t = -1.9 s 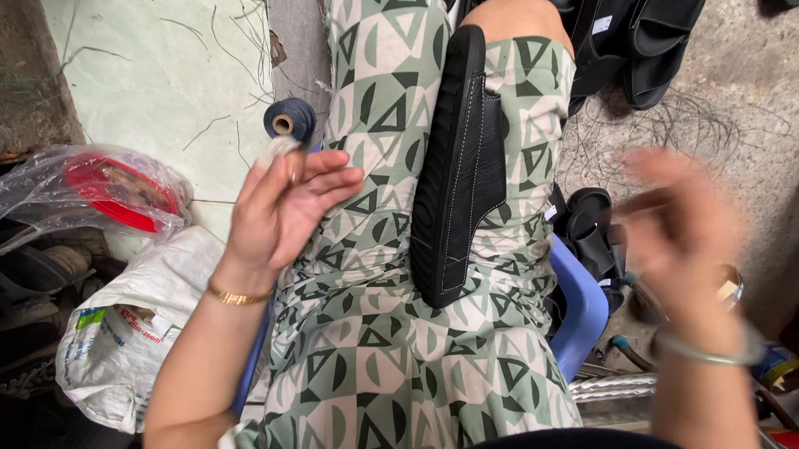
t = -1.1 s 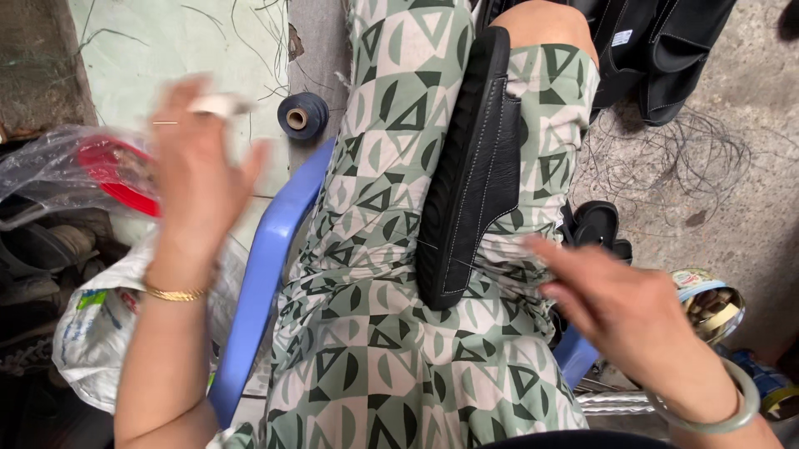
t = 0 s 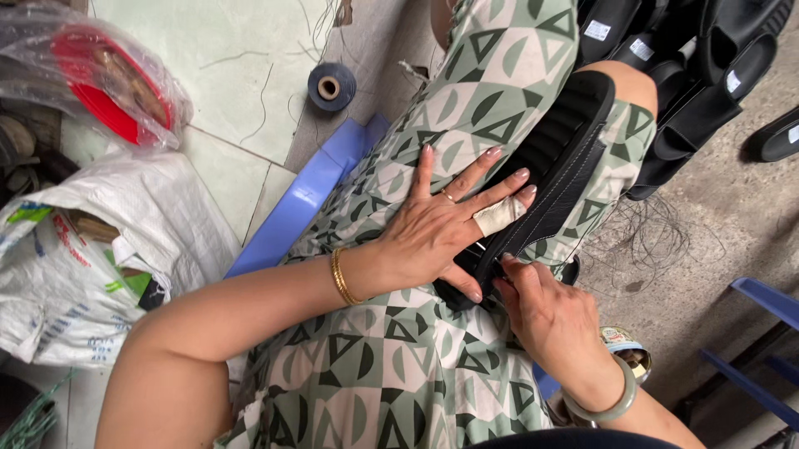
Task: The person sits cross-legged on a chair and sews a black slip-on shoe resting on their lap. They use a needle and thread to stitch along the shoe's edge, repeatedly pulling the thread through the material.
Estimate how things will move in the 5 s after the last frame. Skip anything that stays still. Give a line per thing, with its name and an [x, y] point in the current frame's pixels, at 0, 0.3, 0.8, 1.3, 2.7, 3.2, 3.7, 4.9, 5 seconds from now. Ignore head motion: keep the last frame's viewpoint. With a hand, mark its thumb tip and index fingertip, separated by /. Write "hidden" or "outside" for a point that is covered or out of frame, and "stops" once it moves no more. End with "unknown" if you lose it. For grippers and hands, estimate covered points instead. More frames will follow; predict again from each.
black slip-on shoe with white stitching: [539, 185] [533, 196] [526, 194] [515, 192] [548, 184] [557, 193] [563, 193] stops
wooden-handled sewing awl: [502, 272] [523, 277] [526, 281] [576, 282] [568, 295] [546, 301] [555, 308] [524, 279] [543, 298]
dark sewing thread: [472, 258] [475, 260] [475, 256] [530, 276] [484, 181] [497, 249] [497, 249] [499, 254] [524, 273]
left hand: [474, 312]/[530, 202] [450, 303]/[429, 304] [466, 291]/[482, 228] [470, 346]/[458, 271] unknown
right hand: [504, 294]/[514, 269] [526, 286]/[524, 280] [535, 305]/[529, 252] [564, 299]/[560, 298] [540, 290]/[557, 304] [537, 317]/[531, 275] [566, 329]/[532, 269] [523, 298]/[536, 254] [550, 317]/[556, 260]

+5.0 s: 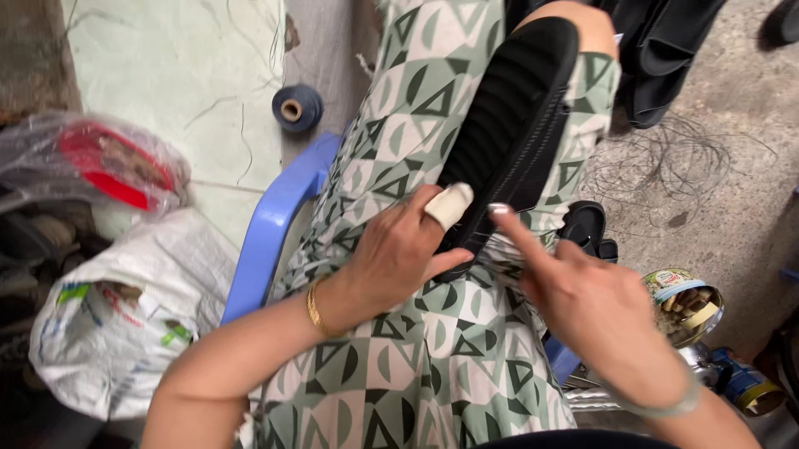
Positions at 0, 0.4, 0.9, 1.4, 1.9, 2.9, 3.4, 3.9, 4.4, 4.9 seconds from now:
wooden-handled sewing awl: [514, 256] [572, 261] [770, 240] [555, 292] [527, 266] [488, 230] [499, 233] [516, 244] [572, 277] outside
dark sewing thread: [481, 234] [504, 239] [430, 209] [446, 172] [416, 198] [442, 214] [460, 226] [466, 220] [509, 240] [430, 206]
left hand: [468, 263]/[441, 221] [457, 284]/[397, 289] [373, 190]/[377, 173] [417, 3]/[409, 27] [307, 121]/[286, 70] [457, 264]/[498, 150] [451, 304]/[453, 295] [475, 260]/[451, 203] [441, 286]/[392, 288] [310, 146]/[325, 127]
right hand: [528, 273]/[516, 213] [541, 277]/[547, 291] [720, 220]/[732, 228] [591, 267]/[591, 292] [580, 263]/[581, 227] [496, 248]/[496, 222] [499, 241]/[509, 241] [526, 259]/[520, 210] [543, 282]/[535, 280] [748, 245]/[768, 215]

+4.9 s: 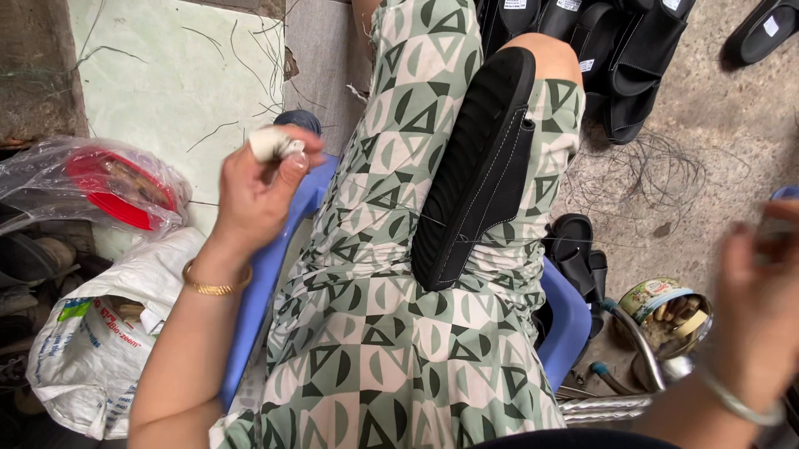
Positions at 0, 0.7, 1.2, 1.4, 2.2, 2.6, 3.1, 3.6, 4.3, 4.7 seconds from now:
black slip-on shoe with white stitching: [476, 168] [476, 168] [481, 161] [483, 161] [484, 166] [484, 164] [473, 177] [470, 191] [474, 170] [474, 170]
wooden-handled sewing awl: [772, 237] [618, 234] [495, 239] [495, 238] [481, 236] [487, 238] [491, 233] [495, 230] [563, 257] [592, 268]
dark sewing thread: [418, 215] [422, 196] [430, 212] [430, 212] [431, 217] [434, 215] [473, 241] [457, 220] [432, 189] [423, 181]
left hand: [309, 163]/[322, 147] [316, 72]/[317, 84] [443, 275]/[462, 149] [445, 270]/[465, 152] [415, 226]/[413, 196] [425, 230]/[417, 225] [454, 270]/[417, 260] [418, 247]/[381, 249] [358, 71]/[365, 92] [339, 33]/[335, 58]
right hand: [705, 237]/[717, 209] [601, 238]/[615, 230] [508, 264]/[482, 223] [507, 266]/[481, 223] [481, 256]/[483, 230] [477, 248]/[484, 211] [535, 332]/[544, 316] [494, 244]/[503, 237] [524, 250]/[530, 255] [605, 233]/[600, 249]

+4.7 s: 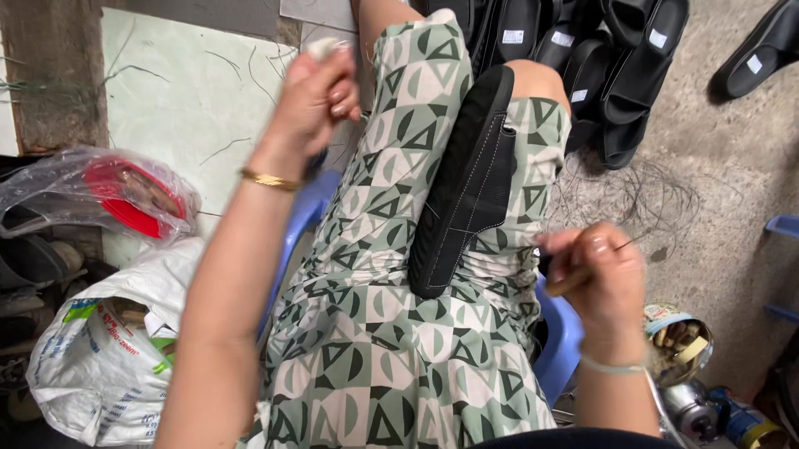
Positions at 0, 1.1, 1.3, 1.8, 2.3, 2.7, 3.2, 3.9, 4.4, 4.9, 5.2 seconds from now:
black slip-on shoe with white stitching: [464, 183] [478, 176] [482, 173] [485, 176] [481, 178] [472, 183] [465, 177] [465, 177] [465, 177] [475, 177] [476, 176]
wooden-handled sewing awl: [572, 278] [490, 240] [484, 233] [486, 238] [510, 257] hidden hidden [514, 290] [515, 248] [499, 240] [514, 246]
dark sewing thread: [418, 193] [433, 221] [434, 223] [437, 226] [451, 220] [472, 239] [430, 220] [423, 190] [423, 200] [435, 211] hidden
left hand: [348, 61]/[344, 82] [449, 273]/[473, 165] [452, 270]/[474, 165] [419, 270]/[406, 276] [453, 252]/[431, 208] [443, 279]/[398, 280] [381, 218]/[368, 217] [378, 51]/[376, 67] [400, 194]/[406, 125] [444, 267]/[467, 160] [445, 267]/[471, 161]
right hand: [584, 245]/[579, 261] [506, 265]/[482, 211] [481, 257]/[484, 208] [485, 255]/[491, 206] [505, 268]/[491, 210] [529, 281]/[519, 290] [576, 239]/[584, 239] [542, 245]/[546, 265] [528, 268]/[515, 225] [506, 264]/[481, 222] [511, 263]/[478, 218]

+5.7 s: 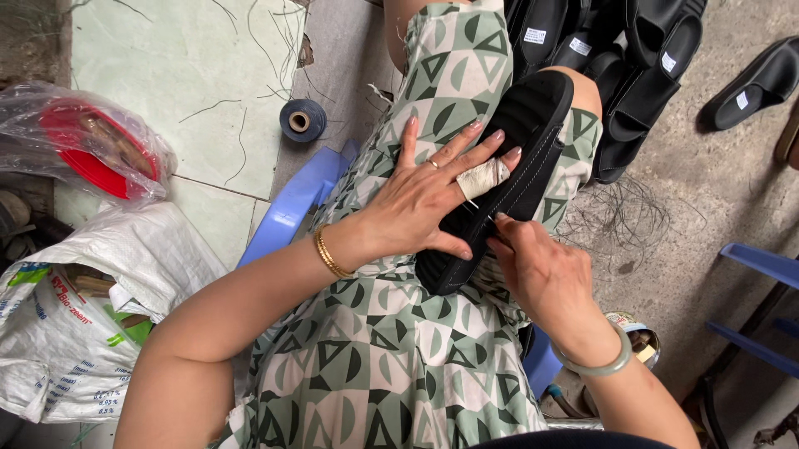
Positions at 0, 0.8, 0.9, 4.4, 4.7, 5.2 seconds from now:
wooden-handled sewing awl: [499, 229] [510, 232] [510, 233] [672, 262] [532, 241] [543, 239]
dark sewing thread: hidden [477, 216] [491, 204] [440, 194] [473, 196] [473, 196]
left hand: [465, 265]/[513, 165] [464, 228]/[446, 223] [474, 263]/[459, 263] outside [468, 220]/[483, 118] [470, 261]/[511, 155]
right hand: [496, 247]/[507, 224] [501, 249]/[521, 200] [502, 248]/[521, 200] [648, 251]/[659, 242] [541, 268]/[526, 223] [539, 268]/[517, 217]

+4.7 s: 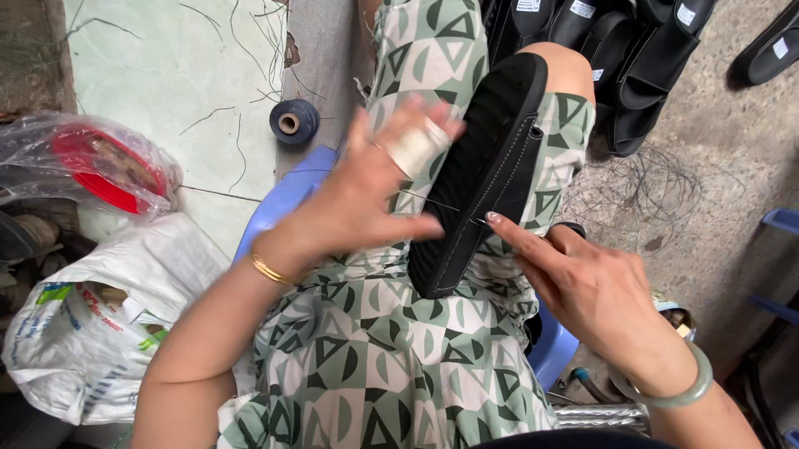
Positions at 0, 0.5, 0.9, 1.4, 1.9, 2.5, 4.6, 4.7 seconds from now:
wooden-handled sewing awl: [512, 239] [524, 237] [498, 222] [507, 229] [504, 227] [501, 224] [533, 256] [555, 253]
dark sewing thread: [431, 201] [431, 201] [431, 201] [435, 218] [441, 218] [439, 197] [443, 156] [442, 168]
left hand: [437, 225]/[440, 116] [452, 262]/[478, 151] [453, 260]/[480, 150] [431, 239]/[416, 219] [416, 198]/[425, 179] [428, 215]/[440, 187] unknown
right hand: [524, 267]/[503, 222] [523, 267]/[495, 215] [497, 244]/[497, 183] [501, 246]/[515, 195] [494, 242]/[505, 190] [485, 241]/[497, 190] [504, 241]/[529, 270] [521, 250]/[533, 260]

